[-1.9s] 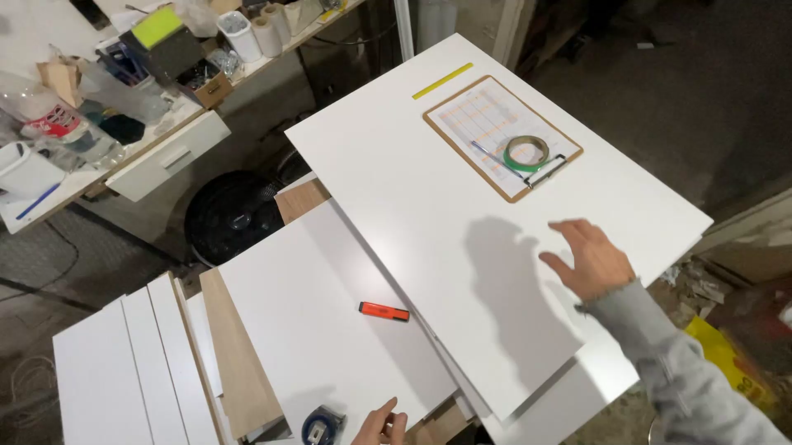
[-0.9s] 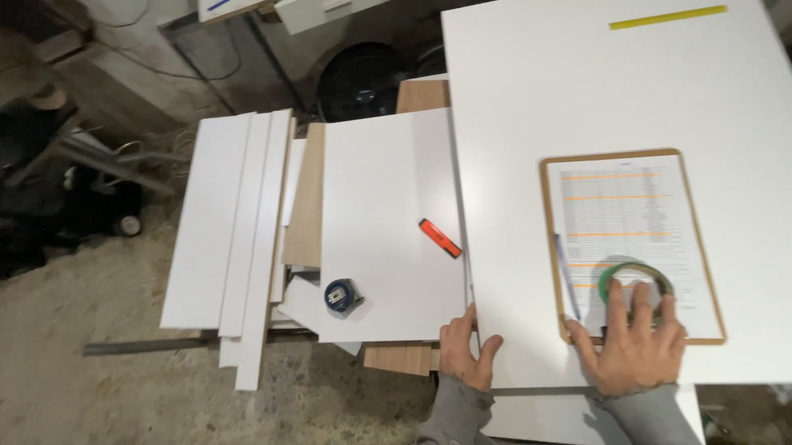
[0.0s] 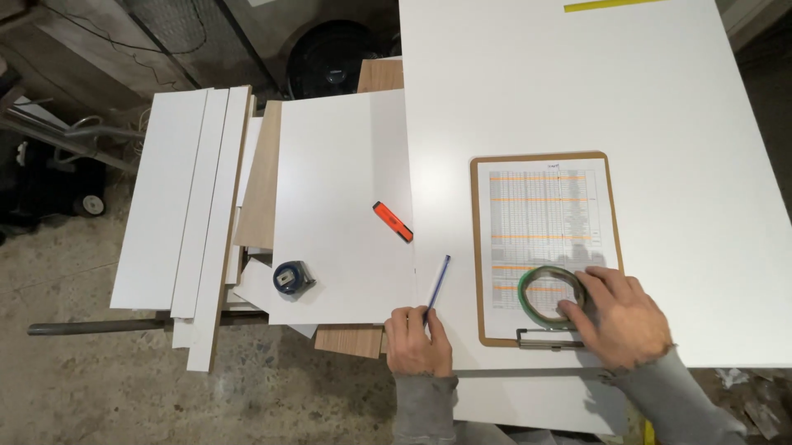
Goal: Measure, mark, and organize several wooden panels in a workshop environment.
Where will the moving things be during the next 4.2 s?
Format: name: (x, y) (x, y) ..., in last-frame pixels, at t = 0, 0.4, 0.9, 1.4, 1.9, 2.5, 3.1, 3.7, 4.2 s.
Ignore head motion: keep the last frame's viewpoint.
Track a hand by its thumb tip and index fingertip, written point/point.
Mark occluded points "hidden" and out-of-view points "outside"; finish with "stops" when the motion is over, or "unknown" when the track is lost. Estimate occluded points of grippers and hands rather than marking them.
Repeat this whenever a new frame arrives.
clipboard with printed sheet: (547, 250) (547, 250) (535, 258) (540, 233) stops
green tape roll: (552, 297) (519, 304) (541, 285) stops
blue pen: (437, 290) (464, 302) (491, 283) (501, 266) stops
blue and grey tape measure: (292, 278) (292, 278) (292, 278) (292, 278) (292, 278) (331, 337) outside outside outside
left hand: (429, 317)/(425, 313) (461, 319)/(456, 321) (505, 336)/(487, 307) (518, 331)/(494, 290) (387, 296)/(379, 289) (310, 318)/(333, 318) outside (407, 361)/(391, 350) (395, 363)/(389, 346)
right hand: (562, 313)/(586, 277) (531, 314)/(543, 278) (552, 355)/(578, 273) (574, 337)/(593, 255) (605, 337)/(640, 273) outside/(465, 401) outside/(588, 399) outside outside

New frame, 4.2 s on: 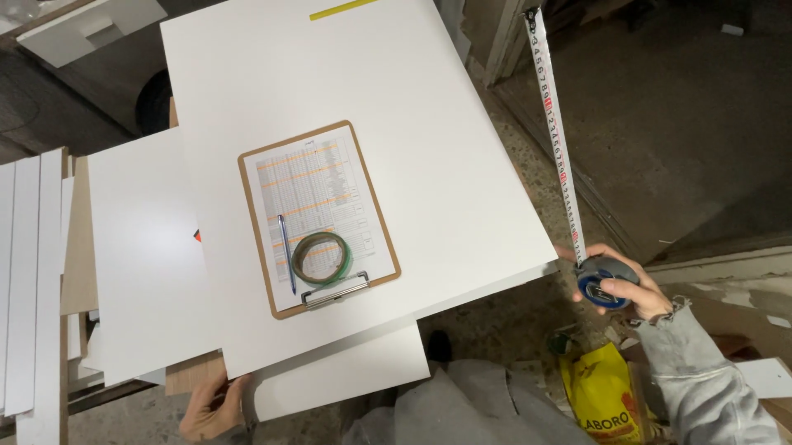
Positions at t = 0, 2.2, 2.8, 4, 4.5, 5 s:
blue and grey tape measure: (605, 283) (438, 75) (447, 292) (629, 236) stops
left hand: (243, 379)/(236, 364) (254, 389)/(252, 391) (238, 355)/(232, 348) (228, 359)/(222, 354) stops
right hand: (606, 286)/(581, 257) (425, 97)/(428, 95) (442, 310)/(446, 291) (613, 254)/(605, 231) stops

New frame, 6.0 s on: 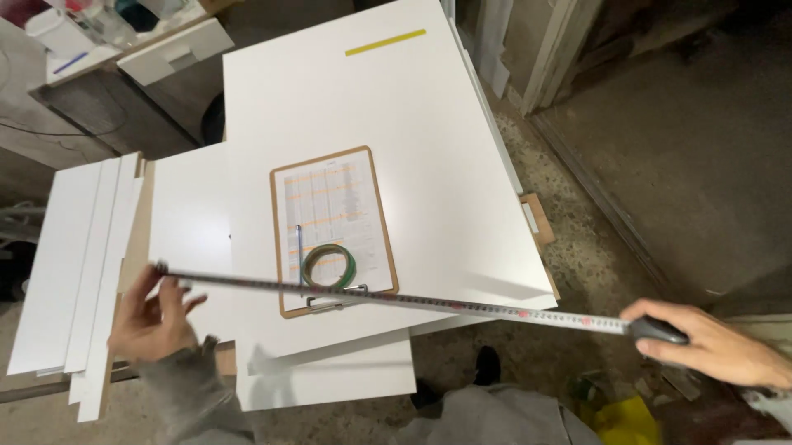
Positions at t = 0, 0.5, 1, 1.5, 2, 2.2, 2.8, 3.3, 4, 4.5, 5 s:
blue and grey tape measure: (657, 331) (579, 330) (524, 237) (561, 337) (579, 362) (581, 364) (582, 365) (585, 363) (575, 347) (495, 291) (420, 295)
left hand: (175, 282)/(148, 263) (422, 261)/(418, 233) (450, 325)/(462, 283) (447, 320)/(462, 283) (444, 325)/(462, 284) (445, 324)/(463, 283) (443, 325)/(462, 284) (443, 324)/(461, 284) (456, 314)/(468, 285) (327, 326)/(320, 301) (246, 322)/(245, 300)
right hand: (635, 350)/(627, 333) (581, 299)/(565, 307) (527, 212)/(525, 213) (551, 316)/(542, 318) (570, 350)/(555, 343) (584, 346)/(557, 343) (586, 345)/(557, 344) (588, 342)/(559, 342) (582, 322)/(555, 322) (518, 270)/(513, 259) (473, 278)/(469, 277)

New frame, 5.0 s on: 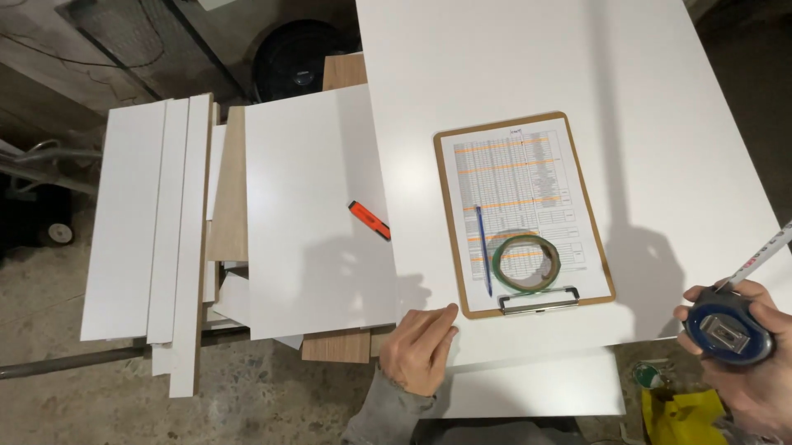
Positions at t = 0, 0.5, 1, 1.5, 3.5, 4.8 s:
blue and grey tape measure: (726, 326) (737, 304) (721, 278) (700, 251) (687, 238) (687, 238)
yellow strip: hidden hidden hidden hidden (614, 8) (502, 141)
left hand: (453, 330)/(453, 304) (460, 277)/(463, 255) (451, 268)/(452, 248) (444, 250)/(443, 232) (433, 143)/(424, 115) (463, 163)/(425, 114)
right hand: (756, 301)/(728, 295) (762, 277)/(743, 269) (732, 252)/(722, 235) (666, 245)/(736, 200) (656, 58)/(636, 66) (541, 132)/(550, 127)

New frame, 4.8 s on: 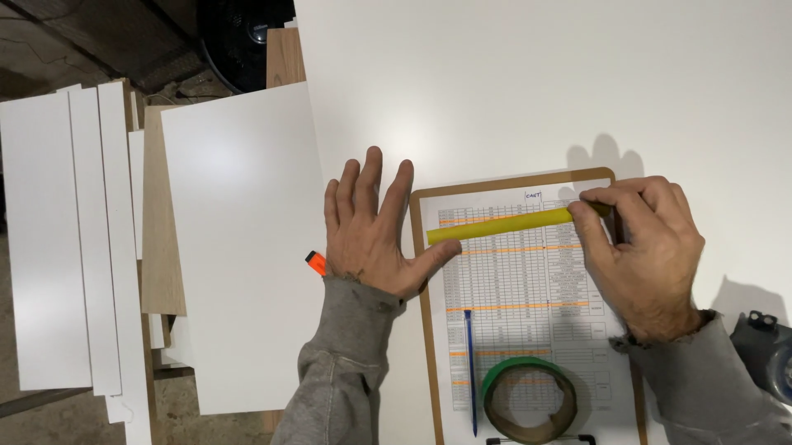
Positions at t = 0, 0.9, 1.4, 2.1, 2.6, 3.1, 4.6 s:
left hand: (456, 245)/(404, 166) (427, 234)/(429, 223) (430, 234)/(427, 227) (430, 233)/(424, 229) (434, 241)/(422, 234) (436, 243)/(419, 237) (437, 249)/(413, 243)
right hand: (577, 207)/(592, 201) (575, 209)/(593, 199) (577, 211)/(596, 201) (575, 212)/(597, 199) (574, 216)/(596, 198) (575, 218)/(596, 199) (573, 223)/(594, 198)

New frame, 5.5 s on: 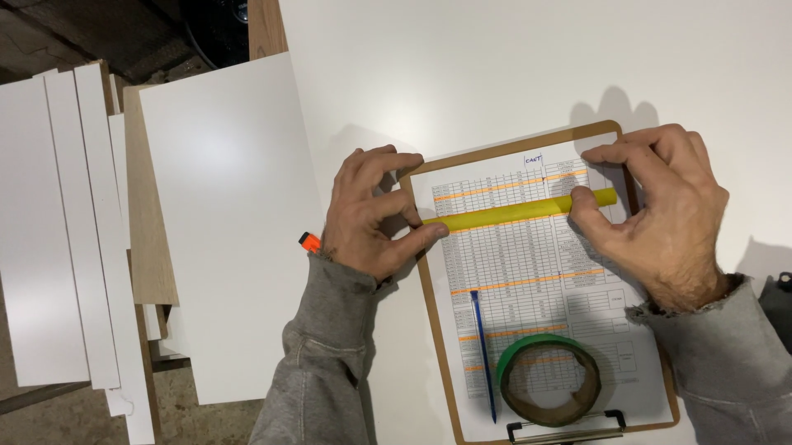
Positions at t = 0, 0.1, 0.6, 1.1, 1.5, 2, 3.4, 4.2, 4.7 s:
yellow strip: (521, 210) (521, 211) (522, 215) (522, 215) (522, 216) (524, 220) (522, 228) stops
left hand: (438, 233)/(414, 228) (438, 233)/(414, 228) (439, 236)/(410, 231) (440, 238)/(411, 231) (442, 242)/(411, 233) (443, 244)/(413, 234) (446, 247)/(422, 240) stops
right hand: (582, 196)/(602, 162) (582, 195)/(602, 164) (584, 198)/(604, 163) (584, 200)/(603, 164) (585, 201)/(604, 164) (584, 203)/(603, 165) (584, 217)/(606, 176) (585, 216)/(606, 183) (587, 220)/(602, 196)

